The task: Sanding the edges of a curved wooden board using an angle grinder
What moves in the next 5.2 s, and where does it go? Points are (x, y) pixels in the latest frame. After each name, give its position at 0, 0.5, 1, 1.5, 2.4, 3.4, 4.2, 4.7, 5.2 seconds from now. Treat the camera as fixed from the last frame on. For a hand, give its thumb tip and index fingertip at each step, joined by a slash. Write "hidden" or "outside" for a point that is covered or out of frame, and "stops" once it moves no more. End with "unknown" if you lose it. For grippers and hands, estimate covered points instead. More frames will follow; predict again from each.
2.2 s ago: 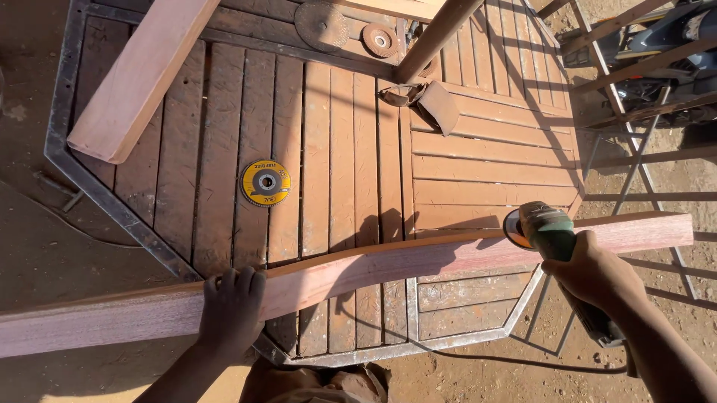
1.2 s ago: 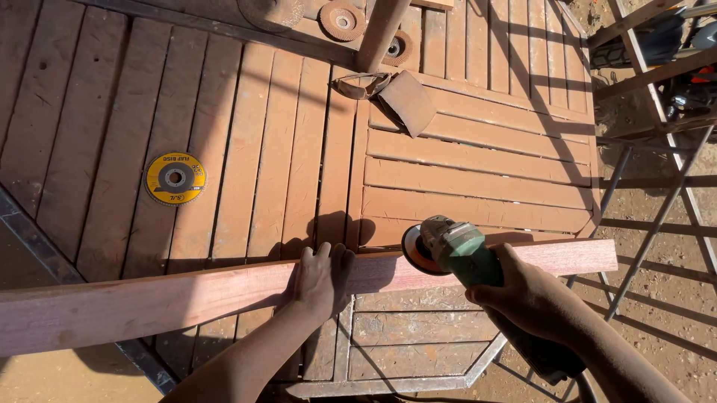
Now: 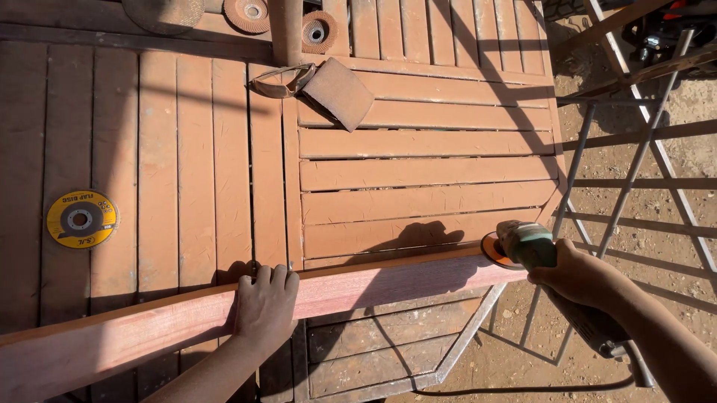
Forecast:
long curved reddish wooden board: (146, 334) (157, 323) (182, 351) (212, 334) (216, 338) (180, 326) (130, 345) (49, 376) outside
green angle grinder: (551, 274) (681, 304) (665, 347) outside (620, 243) (441, 338) (256, 382) (64, 400) outside
left hand: (290, 316)/(290, 284) (298, 322)/(283, 281) (342, 330)/(330, 294) (357, 349)/(341, 298) (368, 350)/(336, 304) (307, 373)/(299, 306) outside outside outside
right hand: (532, 279)/(554, 261) (651, 307)/(656, 327) unknown

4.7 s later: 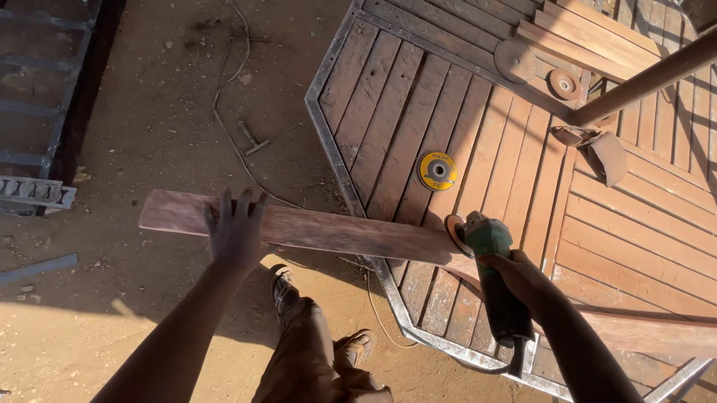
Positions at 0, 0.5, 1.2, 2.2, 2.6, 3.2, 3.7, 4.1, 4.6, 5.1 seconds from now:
long curved reddish wooden board: (448, 253) (412, 236) (363, 237) (413, 237) (456, 249) (475, 261) (507, 281) (516, 282) (549, 297) (556, 301)
green angle grinder: (495, 266) (323, 240) (89, 200) (211, 200) (387, 236) (598, 321) (679, 352) outside outside outside
left hand: (274, 248)/(267, 193) (110, 189)/(158, 204) (115, 241)/(158, 223) (136, 209)/(169, 222) (227, 216)/(205, 184) (390, 261)/(377, 221) (494, 289)/(493, 244) (608, 343)/(599, 317) (611, 355)/(588, 311) (607, 354)/(585, 310)
right hand: (466, 262)/(486, 265) (303, 237)/(328, 235) (23, 200)/(84, 192) (175, 202)/(218, 186) (363, 238)/(392, 224) (580, 319)/(594, 313) (658, 352)/(684, 350) outside outside outside

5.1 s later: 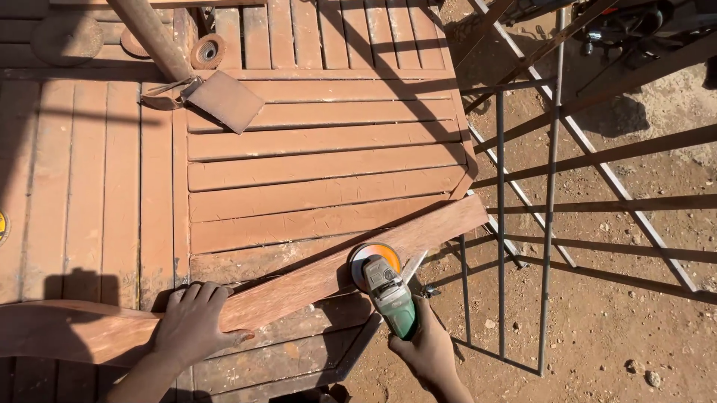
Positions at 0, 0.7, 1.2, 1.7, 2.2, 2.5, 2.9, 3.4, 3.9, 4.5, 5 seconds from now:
long curved reddish wooden board: (95, 334) (70, 337) (62, 343) (69, 326) (56, 357) (66, 376) (137, 395) (289, 354) (379, 350) (400, 350) (398, 348)
green angle grinder: (394, 305) (484, 336) (339, 350) outside outside outside outside (498, 389) (518, 335) (515, 316) (513, 310)
left hand: (252, 337)/(226, 295) (240, 342)/(230, 294) (262, 338)/(245, 314) (227, 338)/(221, 292) (217, 388)/(214, 337) (235, 386)/(209, 348) (339, 322)/(317, 309) (463, 277)/(437, 269) (471, 263)/(445, 262) (460, 268)/(445, 276) (454, 267)/(446, 280)
right hand: (393, 340)/(410, 305) (471, 341)/(483, 336) (332, 343)/(331, 345) outside outside outside outside (489, 398)/(478, 382) (514, 335)/(507, 341) (516, 323)/(507, 316) (516, 314)/(498, 296)

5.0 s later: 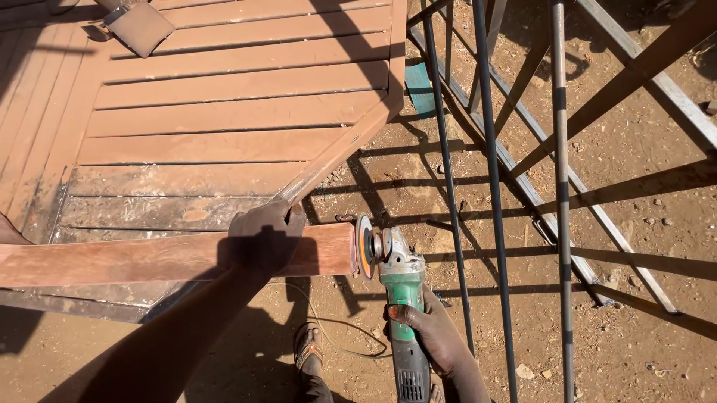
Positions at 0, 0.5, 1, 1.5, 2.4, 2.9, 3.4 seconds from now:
long curved reddish wooden board: (67, 263) (62, 264) (60, 260) (71, 256) (83, 253) (57, 259) (39, 262)
green angle grinder: (404, 308) (401, 286) (402, 275) (399, 296) (401, 312) (412, 306) (419, 250)
left hand: (294, 213)/(288, 231) (292, 223)/(286, 235) (296, 212)/(283, 223) (295, 215)/(270, 231) (293, 214)/(274, 228) (289, 213)/(281, 228) (269, 211)/(266, 217)
right hand: (392, 312)/(396, 284) (389, 291)/(390, 270) (390, 278)/(391, 265) (384, 300)/(392, 276) (387, 316)/(398, 292) (397, 316)/(406, 295) (404, 274)/(411, 230)

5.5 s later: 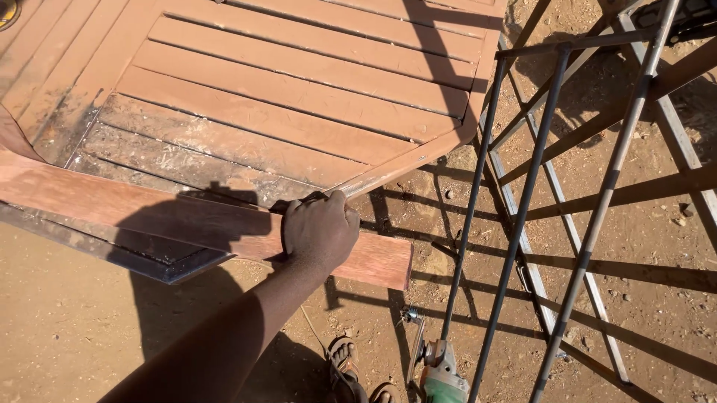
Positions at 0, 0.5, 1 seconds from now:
long curved reddish wooden board: (62, 193) (91, 217) (115, 242)
left hand: (347, 212)/(340, 216) (335, 215)/(322, 217) (318, 208)/(290, 209)

